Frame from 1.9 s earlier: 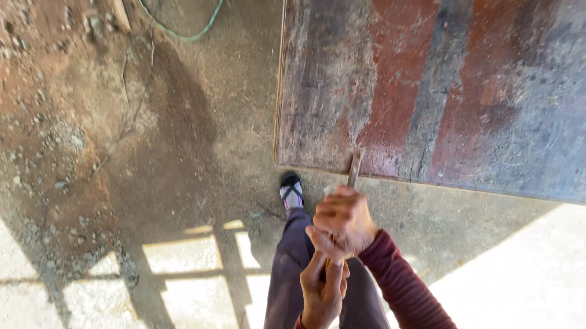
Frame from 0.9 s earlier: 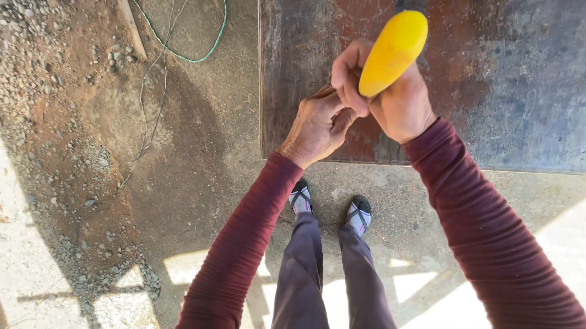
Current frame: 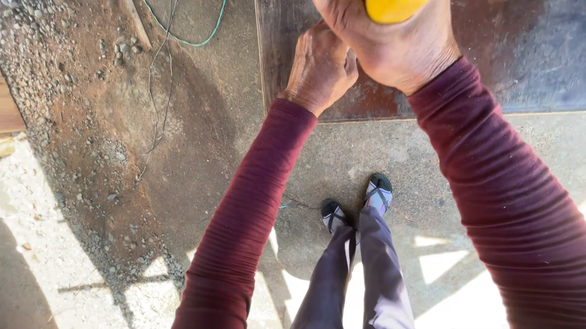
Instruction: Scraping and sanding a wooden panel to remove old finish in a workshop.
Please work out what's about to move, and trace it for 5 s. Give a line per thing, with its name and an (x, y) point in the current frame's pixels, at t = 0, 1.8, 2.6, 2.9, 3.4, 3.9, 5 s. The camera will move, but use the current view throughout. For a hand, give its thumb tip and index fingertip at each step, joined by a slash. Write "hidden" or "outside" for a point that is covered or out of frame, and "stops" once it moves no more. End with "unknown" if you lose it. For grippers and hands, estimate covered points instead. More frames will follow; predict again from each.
yellow-handled chisel: (392, 11) hidden (400, 47) (401, 43) (402, 37) hidden hidden
left hand: (346, 49)/(352, 35) (360, 51)/(365, 46) (357, 93)/(361, 91) (370, 36)/(376, 27) (355, 70)/(361, 70) (369, 48)/(377, 38) (343, 49)/(351, 44)

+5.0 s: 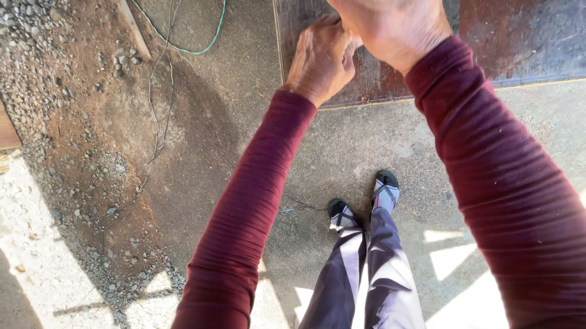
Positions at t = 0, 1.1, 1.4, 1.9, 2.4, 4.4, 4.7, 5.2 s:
yellow-handled chisel: hidden hidden (399, 49) (391, 23) outside hidden (388, 47) (387, 12)
left hand: (347, 43)/(354, 37) (350, 53)/(362, 34) (352, 91)/(359, 88) (348, 21)/(357, 13) (344, 43)/(351, 34) (345, 51)/(356, 52) (342, 92)/(348, 94) (359, 5)/(367, 2)

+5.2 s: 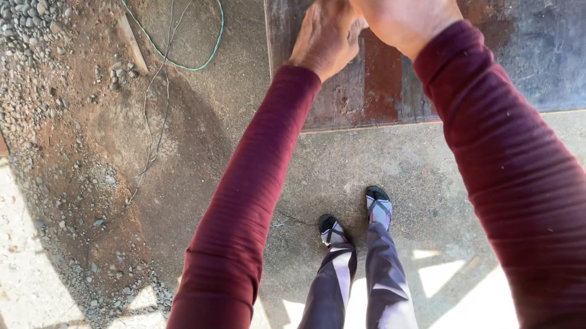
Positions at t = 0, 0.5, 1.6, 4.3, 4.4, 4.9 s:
yellow-handled chisel: (382, 31) (381, 2) (543, 61) (512, 108) (501, 109) (566, 24)
worn wooden panel with red finish: (412, 73) (412, 73) outside outside outside outside
left hand: (355, 23)/(363, 21) (350, 45)/(354, 31) (329, 125)/(330, 98) (243, 27)/(239, 42) (236, 19)/(233, 34) (312, 51)/(312, 6)

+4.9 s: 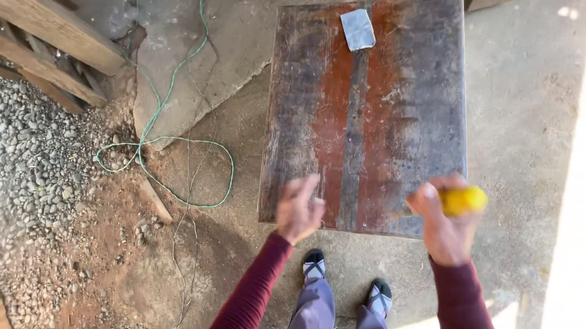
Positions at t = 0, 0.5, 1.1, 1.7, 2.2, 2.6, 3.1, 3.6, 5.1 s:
yellow-handled chisel: (449, 204) (353, 109) (356, 139) (350, 179) (365, 174) (378, 129) (354, 213) (371, 112) (369, 140)
left hand: (315, 201)/(310, 175) (341, 150)/(342, 142) (347, 140)/(349, 129) (346, 177)/(344, 169) (345, 178)/(352, 172) (356, 148)/(358, 137) (361, 202)/(362, 195) (349, 131)/(353, 121) (345, 153)/(348, 146)
right hand: (425, 188)/(428, 189) (335, 106)/(337, 112) (323, 135)/(332, 136) (323, 177)/(334, 180) (336, 175)/(348, 177) (352, 132)/(362, 137) (340, 201)/(352, 207) (344, 119)/(355, 123) (339, 151)/(349, 155)

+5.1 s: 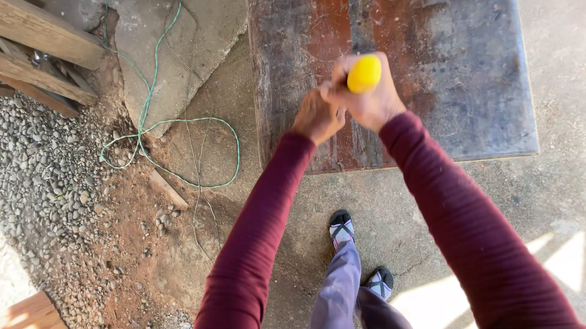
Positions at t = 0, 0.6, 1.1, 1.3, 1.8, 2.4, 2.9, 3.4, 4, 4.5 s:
yellow-handled chisel: (362, 78) (361, 69) (355, 168) (361, 134) (363, 48) (360, 160) (361, 106) (364, 88) (363, 134) (353, 74)
left hand: (340, 104)/(342, 95) (339, 102)/(341, 95) (353, 169)/(353, 158) (342, 140)/(348, 135) (341, 82)/(342, 70) (357, 158)/(359, 150) (346, 110)/(347, 99) (342, 116)/(346, 109) (339, 139)/(344, 132) (335, 99)/(334, 88)
right hand: (325, 95)/(338, 97) (322, 85)/(337, 84) (324, 168)/(336, 169) (325, 140)/(334, 141) (321, 63)/(338, 61) (327, 161)/(339, 161) (326, 110)/(338, 109) (324, 101)/(335, 100) (322, 134)/(337, 136) (308, 76)/(330, 81)

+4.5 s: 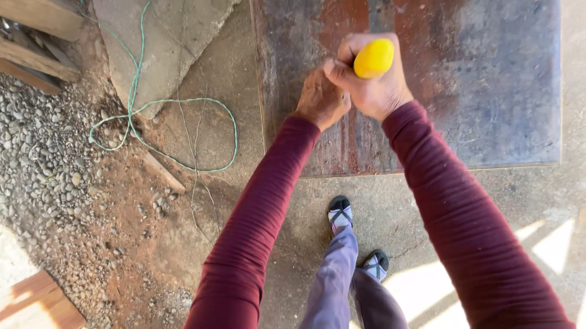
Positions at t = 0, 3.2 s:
yellow-handled chisel: (371, 62) (495, 58)
worn wooden panel with red finish: (403, 46) (369, 54)
left hand: (345, 85)/(345, 73) (279, 47)/(257, 54)
right hand: (323, 67)/(348, 74) (476, 63)/(484, 67)

